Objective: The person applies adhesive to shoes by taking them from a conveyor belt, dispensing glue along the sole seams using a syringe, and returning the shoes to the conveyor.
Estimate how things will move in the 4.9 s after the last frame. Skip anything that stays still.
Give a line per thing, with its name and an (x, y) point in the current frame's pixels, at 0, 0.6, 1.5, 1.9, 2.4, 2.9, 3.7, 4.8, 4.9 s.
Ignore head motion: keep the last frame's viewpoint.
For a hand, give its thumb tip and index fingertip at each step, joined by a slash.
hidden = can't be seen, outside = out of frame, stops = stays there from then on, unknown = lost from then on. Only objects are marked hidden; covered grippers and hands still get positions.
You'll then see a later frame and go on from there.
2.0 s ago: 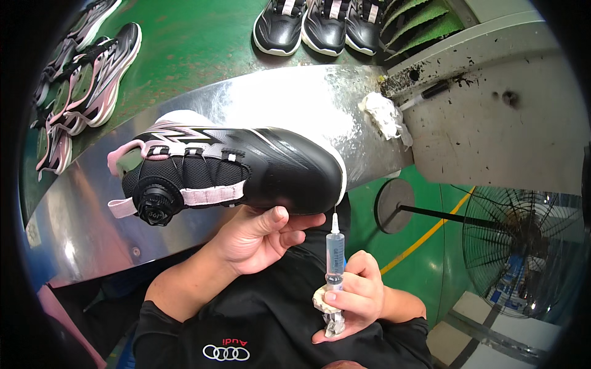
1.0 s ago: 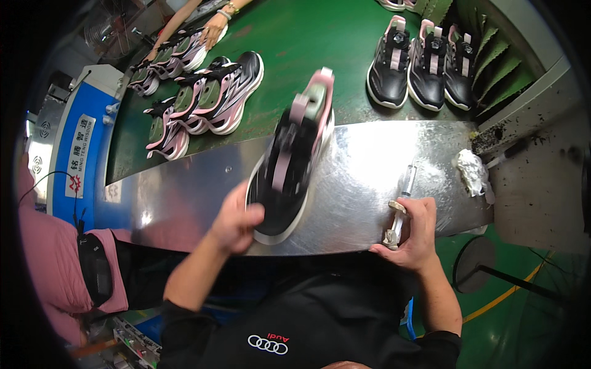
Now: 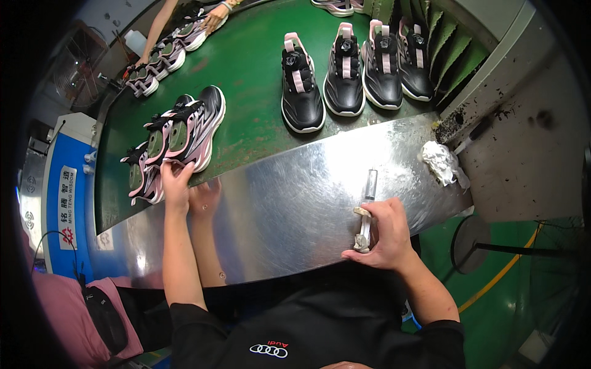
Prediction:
clear glue syringe: (367, 208) (373, 217) (396, 230) (332, 252) (284, 270) (285, 268) (315, 264) (337, 297) (335, 298)
black and pink sneaker: (196, 129) (208, 195) (248, 218) (227, 246) (230, 260) (228, 257) (222, 234) (244, 231) (242, 233)
left hand: (190, 163)/(179, 153) (218, 243)/(184, 202) (218, 173)/(215, 148) (216, 234)/(211, 185) (234, 261)/(213, 205) (231, 261)/(211, 204) (195, 216)/(212, 173) (191, 174)/(214, 163) (188, 177)/(211, 166)
right hand: (345, 250)/(365, 205) (351, 260)/(372, 211) (400, 298)/(403, 214) (449, 337)/(333, 237) (440, 360)/(270, 272) outside/(275, 276) (396, 344)/(318, 264) (389, 356)/(335, 299) (388, 355)/(335, 297)

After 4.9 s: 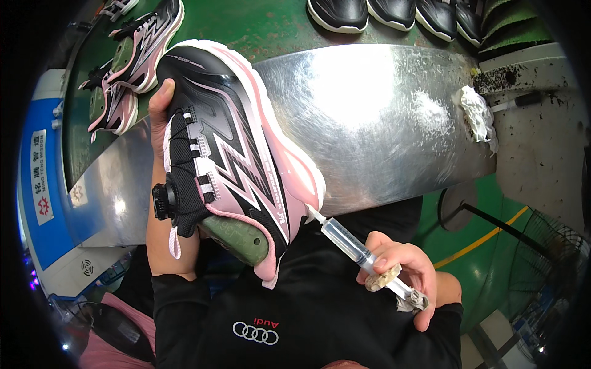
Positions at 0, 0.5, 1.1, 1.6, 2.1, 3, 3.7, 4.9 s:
clear glue syringe: (368, 261) (362, 259) (337, 242) (329, 248) (334, 254) (398, 331) (416, 315) (439, 307)
black and pink sneaker: (236, 161) (225, 168) (206, 186) (215, 203) (240, 212) (270, 212) (305, 203) (303, 180)
left hand: (161, 82)/(196, 66) (154, 99)/(184, 82) (138, 187)/(150, 167) (157, 246)/(163, 217) (211, 287)/(210, 235) (296, 278)/(324, 247) (352, 235)/(365, 212) (364, 254)/(391, 227)
right hand: (424, 336)/(372, 262) (406, 328)/(367, 260) (360, 315)/(339, 247) (349, 319)/(331, 253) (351, 330)/(335, 260) outside/(394, 348) outside/(404, 342) (387, 328)/(439, 305)

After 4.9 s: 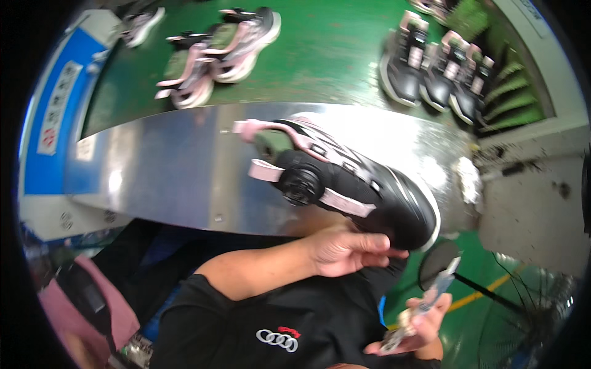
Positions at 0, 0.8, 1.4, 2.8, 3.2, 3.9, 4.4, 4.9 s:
clear glue syringe: (423, 306) (411, 203) (405, 204) (450, 236) (458, 235) (436, 241) (438, 238) (415, 233)
black and pink sneaker: (342, 183) (377, 52) stops
black and pink sneaker: (243, 44) (243, 44) (262, 41) (340, 152) (304, 170) (296, 204) (293, 181) (292, 154)
left hand: (368, 251)/(390, 236) (354, 105)/(358, 108) (272, 55)/(249, 29) (332, 86)/(325, 70) (281, 154)/(302, 92) (293, 213)/(317, 127) (285, 194)/(307, 116) (257, 138)/(288, 92)
right hand: (374, 330)/(424, 300) (377, 230)/(410, 197) (371, 228)/(406, 195) (453, 281)/(453, 222) (528, 312)/(480, 240) (534, 337)/(466, 242) (511, 342)/(453, 242) (477, 328)/(427, 233)

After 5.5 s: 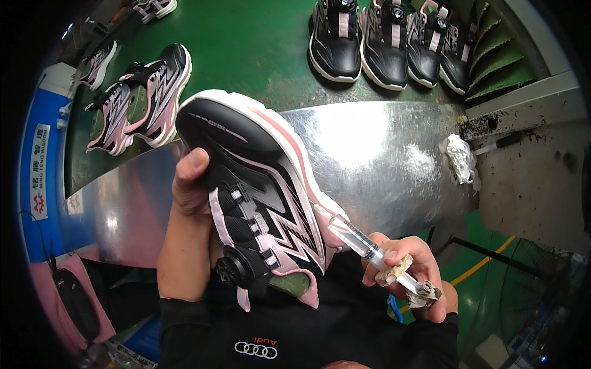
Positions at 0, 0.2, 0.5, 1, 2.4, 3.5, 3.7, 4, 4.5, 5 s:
clear glue syringe: (377, 256) (377, 265) (378, 282) (381, 285) (348, 266) (352, 314) (372, 330) (395, 343) (410, 336) (393, 327)
black and pink sneaker: (259, 196) (262, 194) (262, 194) (261, 195) (215, 209) (254, 224) (266, 230) (291, 232) (312, 229) (321, 219)
left hand: (196, 152)/(235, 108) (189, 144)/(230, 114) (189, 133)/(226, 108) (188, 126)/(213, 105) (143, 215)/(161, 201) (259, 307)/(267, 261) (279, 307)/(297, 267) (316, 299)/(341, 280) (350, 276)/(366, 261) (363, 265)/(382, 248)
right hand: (441, 329)/(382, 260) (440, 333)/(383, 269) (435, 344)/(382, 287) (428, 343)/(382, 288) (363, 329)/(352, 270) outside/(348, 318) outside/(371, 335) outside/(394, 357) outside/(406, 351) (360, 365)/(379, 339)

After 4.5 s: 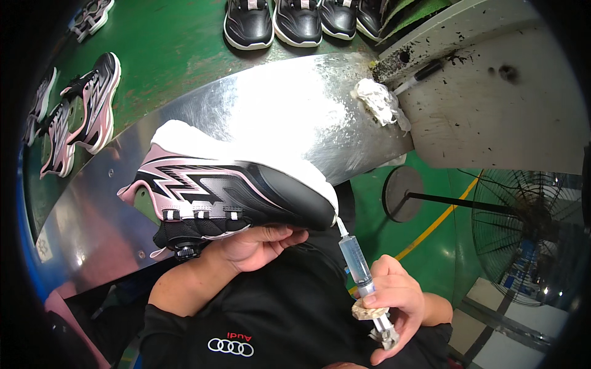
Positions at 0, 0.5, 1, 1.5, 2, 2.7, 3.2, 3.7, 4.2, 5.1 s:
clear glue syringe: (365, 286) (343, 280) (335, 271) (361, 283) (332, 184) (354, 175) (324, 225) (286, 235) (283, 240) (394, 188)
black and pink sneaker: (229, 192) (229, 175) (223, 171) (210, 177) (144, 210) (164, 187) (162, 189) (163, 192) (162, 193) (156, 185)
left hand: (280, 234)/(292, 214) (284, 215)/(301, 194) (284, 212)/(303, 186) (277, 230)/(295, 207) (93, 229)/(100, 197) (97, 134)/(121, 118) (92, 136)/(112, 123) (89, 143)/(109, 130) (89, 145)/(109, 130) (93, 140)/(107, 136)
right hand: (369, 361)/(363, 302) (325, 333)/(329, 295) (314, 316)/(318, 290) (320, 325)/(347, 302) (315, 241)/(332, 175) (348, 232)/(356, 163) (406, 289)/(329, 219) (392, 282)/(287, 234) (382, 292)/(284, 244) (408, 299)/(402, 193)

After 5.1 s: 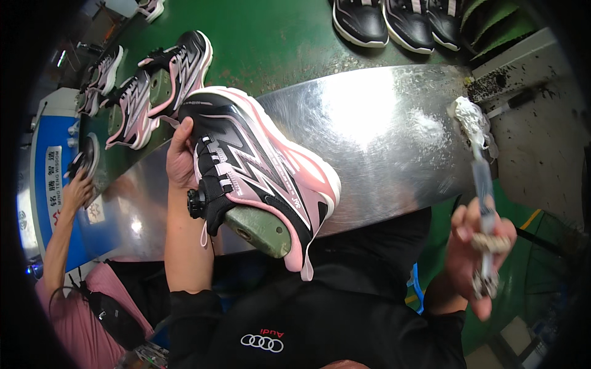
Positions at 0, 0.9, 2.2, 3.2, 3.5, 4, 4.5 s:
clear glue syringe: (486, 217) (430, 161) (435, 158) (430, 163) (432, 184) (441, 200) (427, 229)
black and pink sneaker: (259, 175) (285, 19) (321, 11) stops
black and pink sneaker: (180, 74) (180, 74) (180, 74) (217, 163) (243, 163) (258, 165) (257, 209)
left hand: (182, 120)/(199, 118) (255, 57)/(262, 58) outside (224, 225)/(178, 181) (177, 153)/(180, 134) (213, 97)/(223, 77) (197, 203)/(193, 121)
right hand: (470, 321)/(492, 224) (399, 200)/(431, 153) (401, 202)/(434, 149) (395, 205)/(430, 156) (413, 229)/(435, 167) (444, 268)/(444, 180) (531, 340)/(445, 230)

